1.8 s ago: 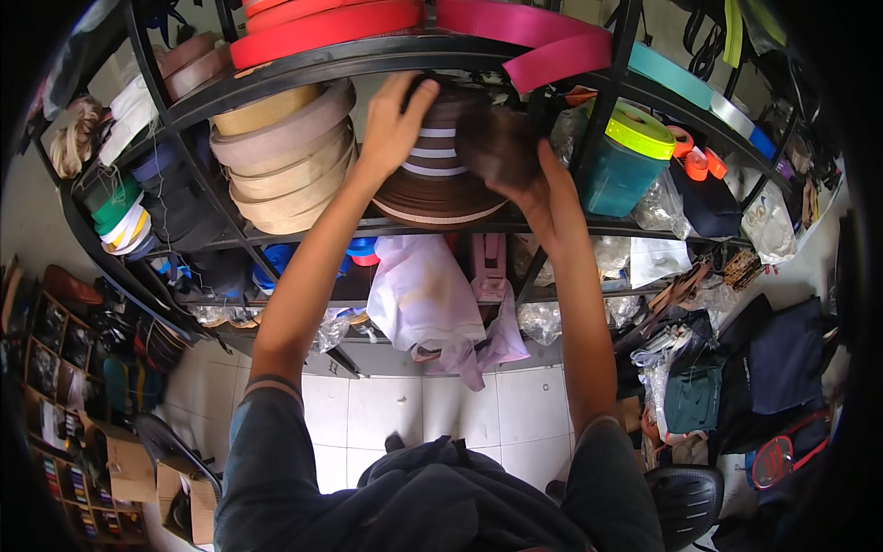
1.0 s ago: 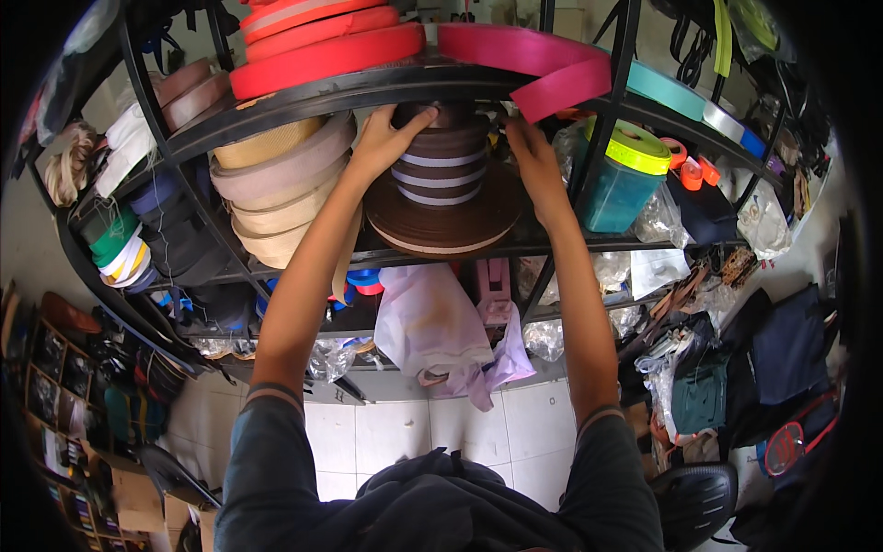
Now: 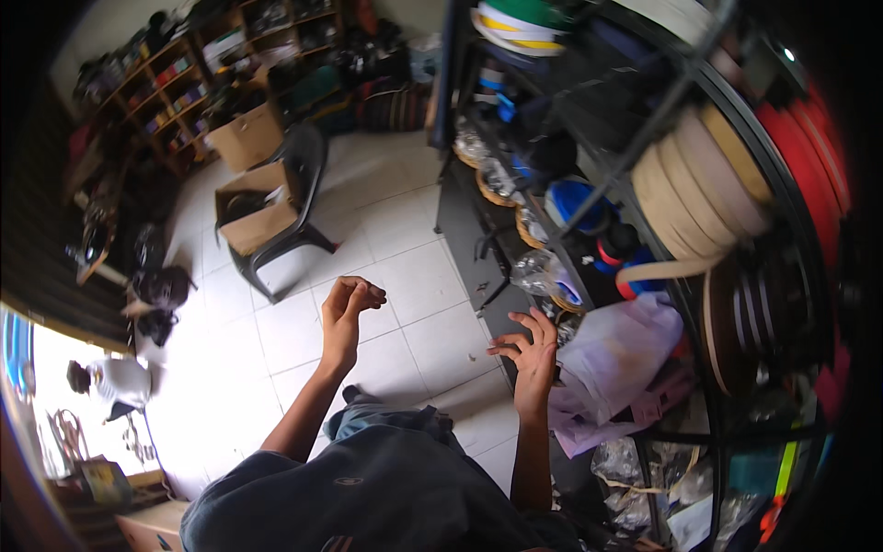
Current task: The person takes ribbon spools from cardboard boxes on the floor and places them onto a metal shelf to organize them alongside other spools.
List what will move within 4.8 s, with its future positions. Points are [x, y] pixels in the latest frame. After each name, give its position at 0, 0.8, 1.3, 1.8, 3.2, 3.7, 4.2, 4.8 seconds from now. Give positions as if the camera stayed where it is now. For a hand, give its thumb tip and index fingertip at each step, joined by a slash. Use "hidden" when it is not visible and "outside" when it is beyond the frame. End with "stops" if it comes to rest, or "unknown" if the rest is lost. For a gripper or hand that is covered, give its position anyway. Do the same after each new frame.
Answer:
left hand: [362, 283]/[369, 286] [188, 289]/[196, 298] [148, 256]/[165, 251] [130, 249]/[147, 244] [134, 165]/[145, 165] [190, 111]/[197, 109] [224, 108]/[237, 88] [223, 107]/[236, 88]
right hand: [558, 344]/[533, 309] [253, 260]/[249, 258] [206, 192]/[204, 201] [135, 247]/[145, 232] [145, 159]/[145, 164] [191, 121]/[200, 119] [234, 109]/[241, 114] [240, 113]/[241, 116]

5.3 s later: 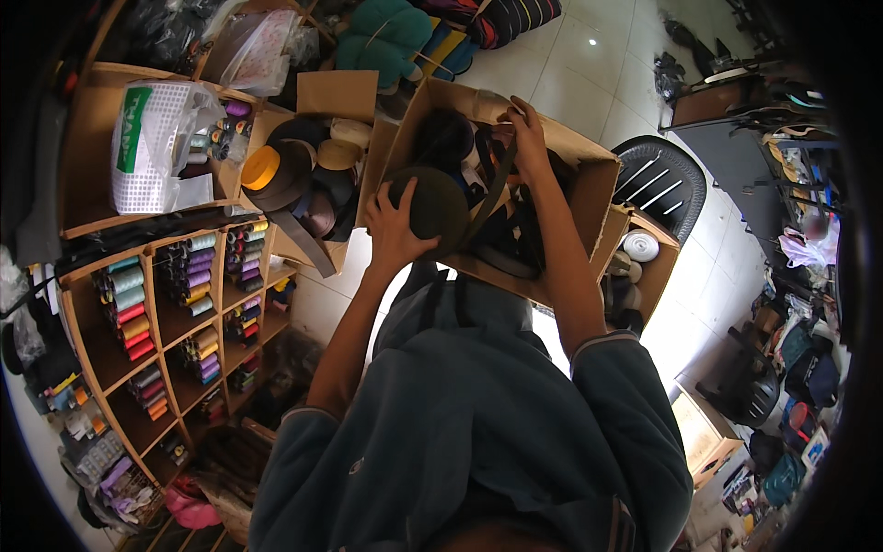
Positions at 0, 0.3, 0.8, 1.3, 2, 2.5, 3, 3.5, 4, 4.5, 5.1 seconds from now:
large olive green webbing spool: [436, 213] [436, 213] [420, 211] [424, 213] [419, 211] [452, 221] [570, 290] [567, 292] [600, 301] [616, 307] [516, 240]
small dark green ribbon spool: [417, 204] [408, 206] [363, 225] [355, 220] [352, 223] [348, 216] [425, 206] [421, 200] [433, 215] hidden hidden
left hand: [433, 238]/[416, 179] [422, 236]/[395, 179] [386, 250]/[354, 197] [375, 247]/[353, 192] [370, 251]/[349, 195] [367, 245]/[345, 187] [420, 235]/[436, 186] [407, 199]/[409, 160] [431, 225]/[427, 186] [517, 234]/[520, 209] [404, 197]/[424, 159]
right hand: [507, 112]/[503, 107] [431, 118]/[430, 124] [443, 160]/[459, 160] [459, 182]/[471, 183] [450, 196]/[469, 190] [496, 221]/[509, 207] [601, 313]/[605, 295] [594, 313]/[597, 296] [626, 320]/[624, 299] [642, 326]/[638, 302] [532, 230]/[540, 211]

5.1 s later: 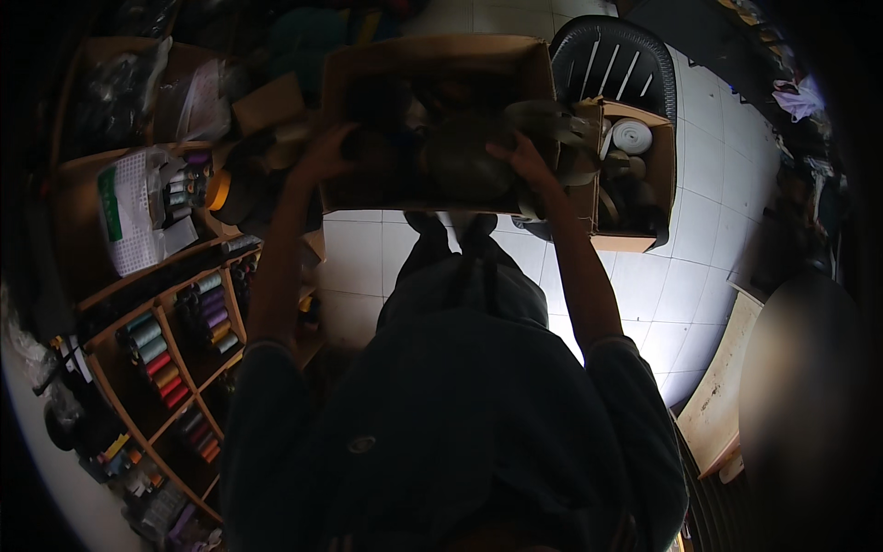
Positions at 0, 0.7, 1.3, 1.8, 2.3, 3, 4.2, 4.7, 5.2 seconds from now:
large olive green webbing spool: [469, 157] [478, 164] [486, 144] [660, 320] [617, 411] [654, 417] [797, 309] [830, 242] hidden
large brown ribbon spool: [367, 159] [335, 162] [357, 162] [406, 167] [555, 271] [676, 341] [795, 253] [817, 185] [820, 147]
left hand: [355, 166]/[358, 124] [334, 164]/[313, 135] [342, 164]/[332, 141] [385, 169]/[392, 140] [552, 262]/[562, 235] [685, 324]/[684, 322] [798, 231]/[798, 235] [816, 166]/[816, 171] unknown
right hand: [489, 147]/[495, 128] [497, 148]/[508, 142] [535, 145]/[540, 133] [669, 375]/[678, 342] [613, 450]/[616, 431] [646, 446]/[652, 431] [799, 331]/[799, 316] [835, 265]/[833, 252] unknown

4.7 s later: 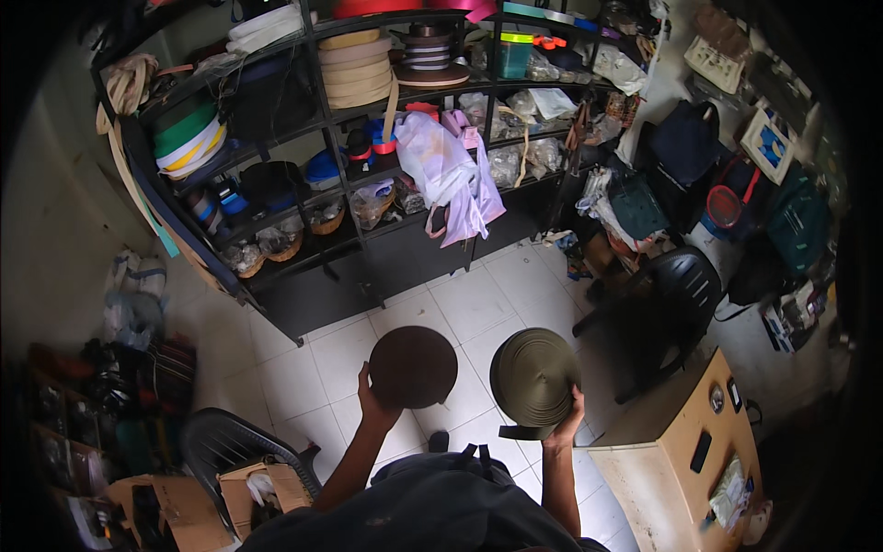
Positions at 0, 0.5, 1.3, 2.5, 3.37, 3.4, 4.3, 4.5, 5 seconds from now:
large olive green webbing spool: [535, 377] [513, 253] [391, 203] hidden [543, 119] [544, 109] outside outside outside
large brown ribbon spool: [413, 367] [402, 295] [335, 317] [353, 198] [437, 113] [435, 117] [450, 147] [453, 150] [453, 153]
left hand: [366, 365]/[397, 354] [360, 304]/[383, 290] [304, 342]/[316, 321] [326, 204]/[338, 201] [418, 111]/[416, 108] [417, 115]/[415, 112] [430, 145]/[430, 146] [435, 148]/[434, 148] [436, 151]/[436, 154]
right hand: [578, 385]/[564, 371] [551, 256]/[534, 253] [428, 190]/[411, 192] unknown

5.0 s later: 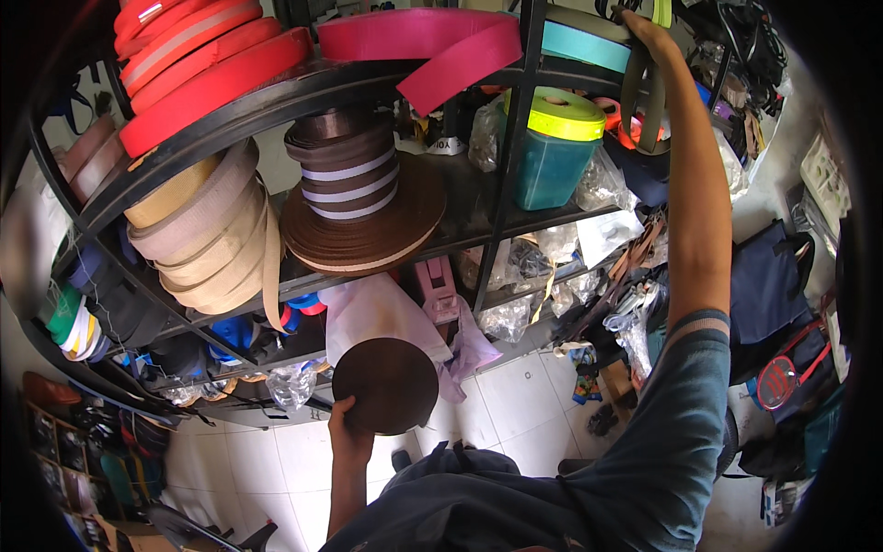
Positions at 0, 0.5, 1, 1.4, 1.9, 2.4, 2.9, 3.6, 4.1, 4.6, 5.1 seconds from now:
small glossy brown ribbon spool: [335, 127] [335, 127] [335, 127] [335, 127] [335, 127] [335, 127] [335, 127] [335, 127] [313, 131] [231, 231] [94, 174]
large brown ribbon spool: [385, 386] [380, 389] [336, 311] [355, 278] [455, 193] [436, 134] [417, 140] [444, 187] [444, 220] [428, 221] [410, 234]
left hand: [349, 398]/[360, 378] [345, 397]/[355, 376] [282, 325]/[299, 299] [292, 277]/[322, 259] [356, 211]/[291, 166] [347, 179]/[324, 143] [360, 185]/[336, 153] [347, 180]/[262, 137] [334, 121]/[302, 104] [249, 240]/[205, 217] [104, 154]/[75, 174]
right hand: [626, 14]/[624, 20] [651, 41]/[677, 76] [448, 207]/[446, 230] [389, 241]/[385, 221] [492, 187]/[474, 184] [448, 154]/[434, 139] [431, 150]/[417, 140] [492, 195]/[481, 186] [501, 225]/[495, 217] [485, 217]/[478, 208] [467, 225]/[457, 216]

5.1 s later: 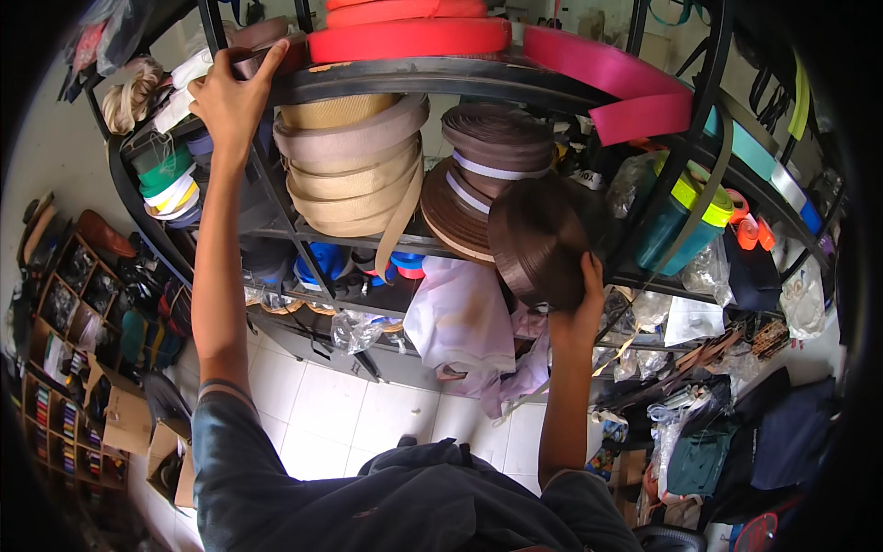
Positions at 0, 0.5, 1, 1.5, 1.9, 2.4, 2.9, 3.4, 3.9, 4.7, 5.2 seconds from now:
large brown ribbon spool: [539, 243] [555, 256] [567, 282] [562, 271] [563, 283] [564, 297] [560, 303] [552, 313] [541, 311] [553, 333] [565, 369]
wide dark brown spool with white stripe: [498, 141] [498, 141] [498, 142] [485, 156] [541, 63] hidden hidden hidden hidden hidden hidden
small brown spool with white stripe: [483, 185] [483, 185] [483, 185] [483, 185] [483, 185] [483, 185] [511, 154] [505, 152] [526, 210] [531, 360] [536, 385]
left hand: [283, 47]/[240, 53] [461, 172]/[434, 111] [488, 105]/[462, 103] [448, 100]/[452, 109] outside/[508, 4] [544, 26]/[532, 12] [512, 189]/[506, 130] [498, 178]/[519, 125] [487, 251]/[536, 178] [517, 399]/[564, 337] [498, 415]/[566, 343]
right hand: [591, 257]/[585, 245] [602, 274]/[596, 261] [618, 298]/[613, 284] [609, 291]/[604, 279] unknown

